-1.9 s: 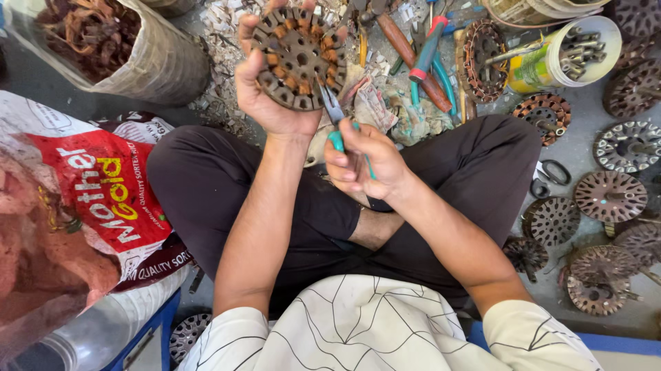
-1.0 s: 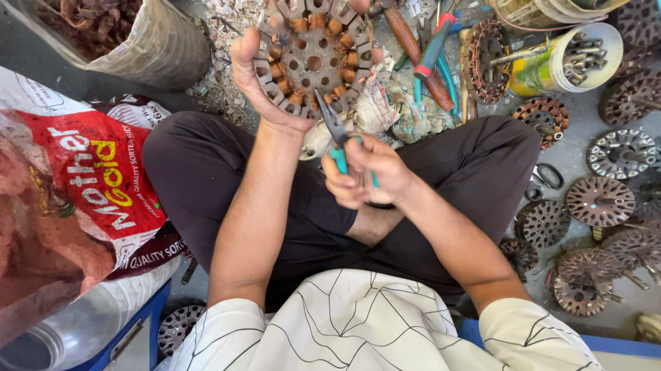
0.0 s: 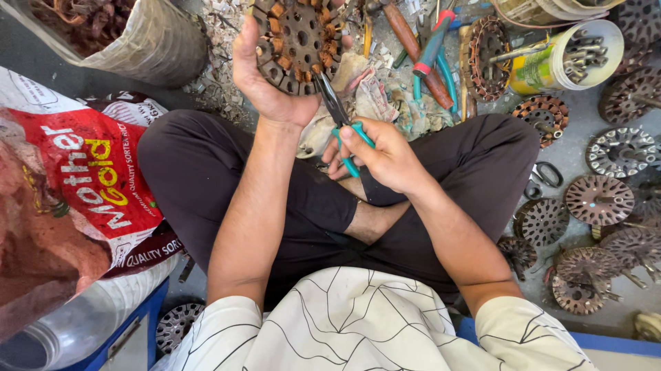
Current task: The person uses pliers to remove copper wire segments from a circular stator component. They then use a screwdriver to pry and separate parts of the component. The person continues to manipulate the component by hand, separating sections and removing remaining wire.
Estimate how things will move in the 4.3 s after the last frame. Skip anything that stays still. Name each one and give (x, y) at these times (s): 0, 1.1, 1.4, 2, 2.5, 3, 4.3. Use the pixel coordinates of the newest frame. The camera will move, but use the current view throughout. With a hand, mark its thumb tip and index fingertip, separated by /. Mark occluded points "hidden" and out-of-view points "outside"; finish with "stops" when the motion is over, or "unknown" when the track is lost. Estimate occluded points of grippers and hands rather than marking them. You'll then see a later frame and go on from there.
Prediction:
round stator with cut copper windings: (296, 41) (283, 53) (311, 59) (279, 48) (310, 39) (282, 40) (315, 50)
teal-handled needle-nose pliers: (340, 118) (333, 136) (333, 130) (340, 130) (346, 111) (336, 132) (339, 113)
left hand: (243, 26)/outside (194, 20)/outside (241, 5)/(329, 1) (191, 10)/(270, 1) (253, 35)/outside (203, 34)/outside (251, 48)/(329, 7)
right hand: (346, 130)/(345, 155) (355, 133)/(359, 171) (342, 143)/(333, 159) (349, 143)/(348, 168) (365, 108)/(369, 149) (361, 134)/(357, 171) (360, 121)/(343, 155)

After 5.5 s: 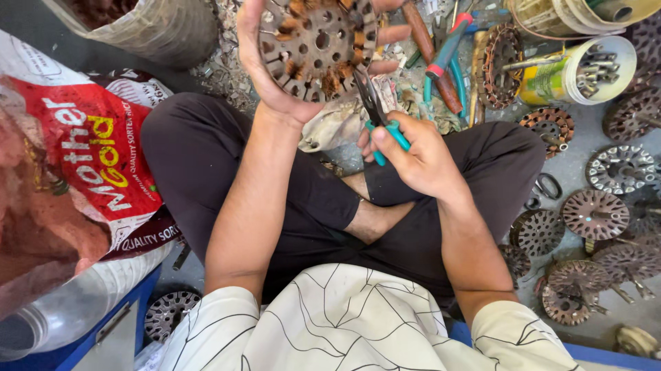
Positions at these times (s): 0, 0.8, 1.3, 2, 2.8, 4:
round stator with cut copper windings: (319, 41) (351, 52) (341, 35) (334, 49) (334, 41) (331, 41)
teal-handled needle-nose pliers: (376, 115) (379, 113) (357, 112) (365, 138) (360, 123) (379, 118)
left hand: (244, 7)/outside outside/(390, 1) (252, 7)/outside (238, 2)/outside (259, 12)/(345, 2) outside
right hand: (374, 132)/(368, 142) (386, 121)/(375, 143) (374, 122)/(370, 155) (387, 127)/(389, 168) (380, 134)/(369, 167) (383, 134)/(382, 154)

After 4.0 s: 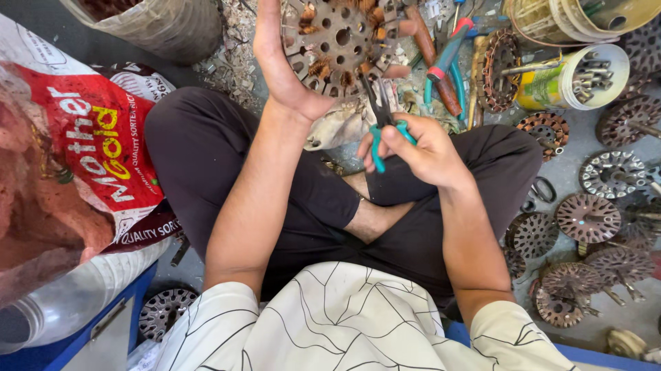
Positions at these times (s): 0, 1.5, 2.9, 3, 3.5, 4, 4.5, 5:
round stator with cut copper windings: (340, 38) (320, 52) (324, 38) (314, 33) (349, 64) (336, 41) (357, 49) (320, 28)
teal-handled needle-nose pliers: (383, 116) (360, 147) (381, 139) (374, 138) (369, 140) (373, 138) (369, 121) (355, 128)
left hand: outside (240, 10)/outside outside (244, 4)/outside (282, 11)/(383, 10) outside (279, 15)/(368, 1) (239, 10)/outside
right hand: (387, 131)/(386, 152) (384, 146)/(384, 180) (402, 138)/(404, 172) (395, 135)/(397, 172) (390, 132)/(393, 167) (392, 147)/(374, 180) (387, 120)/(383, 160) (363, 142)/(356, 165)

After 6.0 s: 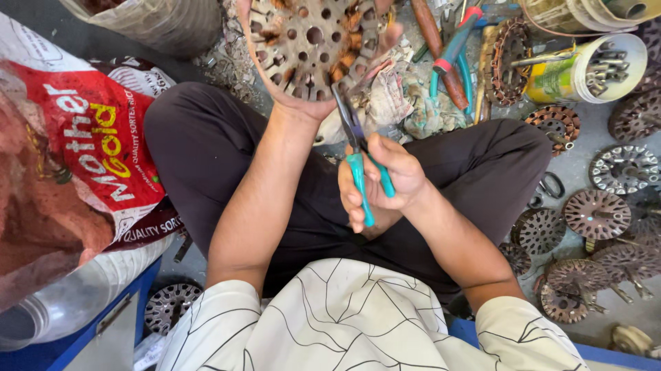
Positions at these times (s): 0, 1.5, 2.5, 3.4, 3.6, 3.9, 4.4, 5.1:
round stator with cut copper windings: (314, 37) (341, 45) (321, 22) (328, 25) (346, 36) (342, 35) (337, 32) (355, 23)
teal-handled needle-nose pliers: (356, 141) (371, 114) (361, 131) (356, 130) (362, 109) (358, 107) (362, 117) (387, 100)
left hand: (255, 8)/outside outside (243, 4)/outside (266, 13)/outside (294, 26)/outside (287, 20)/outside outside outside
right hand: (379, 138)/(377, 178) (376, 125)/(374, 153) (384, 135)/(374, 169) (375, 137)/(365, 171) (379, 116)/(363, 152) (370, 121)/(356, 142) (370, 135)/(352, 153) (405, 108)/(388, 140)

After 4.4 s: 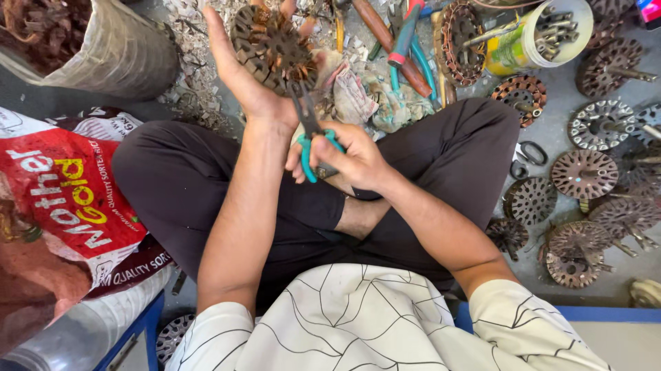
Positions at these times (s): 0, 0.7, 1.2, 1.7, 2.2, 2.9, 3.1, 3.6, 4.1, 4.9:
round stator with cut copper windings: (275, 49) (284, 40) (273, 38) (279, 38) (298, 49) (298, 50) (297, 47) (281, 44) (298, 47) (289, 47)
teal-handled needle-nose pliers: (311, 126) (334, 105) (326, 116) (327, 112) (329, 111) (329, 111) (332, 109) (329, 113) (330, 112) (322, 122)
left hand: (207, 30)/(265, 6) (201, 30)/outside (194, 27)/outside (202, 25)/outside (220, 27)/(313, 3) (219, 21)/(315, 2) (218, 24)/(312, 6) (220, 33)/(285, 9) (236, 29)/(306, 6) (207, 35)/(299, 5)
right hand: (320, 142)/(311, 161) (351, 109)/(343, 142) (332, 125)/(331, 151) (339, 121)/(332, 149) (348, 113)/(340, 150) (348, 117)/(338, 148) (352, 117)/(342, 146) (330, 125)/(322, 137) (320, 127)/(337, 128) (342, 116)/(346, 155)

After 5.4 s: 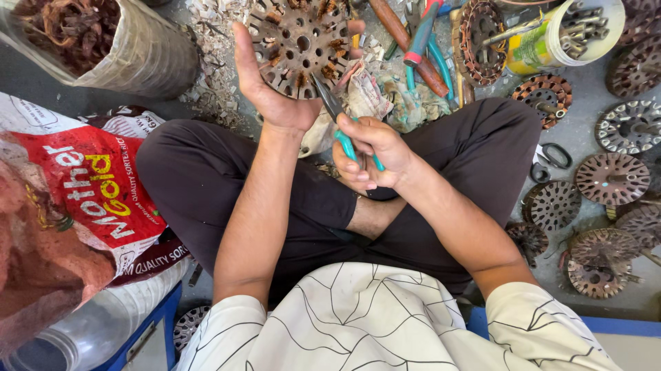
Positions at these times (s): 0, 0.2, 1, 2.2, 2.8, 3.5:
round stator with cut copper windings: (301, 44) (298, 47) (304, 60) (249, 57) (356, 86) (352, 88)
teal-handled needle-nose pliers: (337, 114) (335, 124) (356, 120) (365, 107) (390, 94) (395, 65)
red and blue-grey handled screwdriver: (423, 32) (423, 32) (423, 32) (423, 32) (423, 32) (443, 30)
left hand: (228, 36)/(317, 4) (215, 33)/outside (217, 13)/outside (193, 37)/(237, 20) (375, 78)/(347, 67) (367, 74)/(358, 70)
right hand: (350, 112)/(372, 152) (331, 131)/(340, 164) (355, 134)/(358, 155) (363, 121)/(374, 121) (376, 110)/(384, 89) (430, 74)/(421, 55)

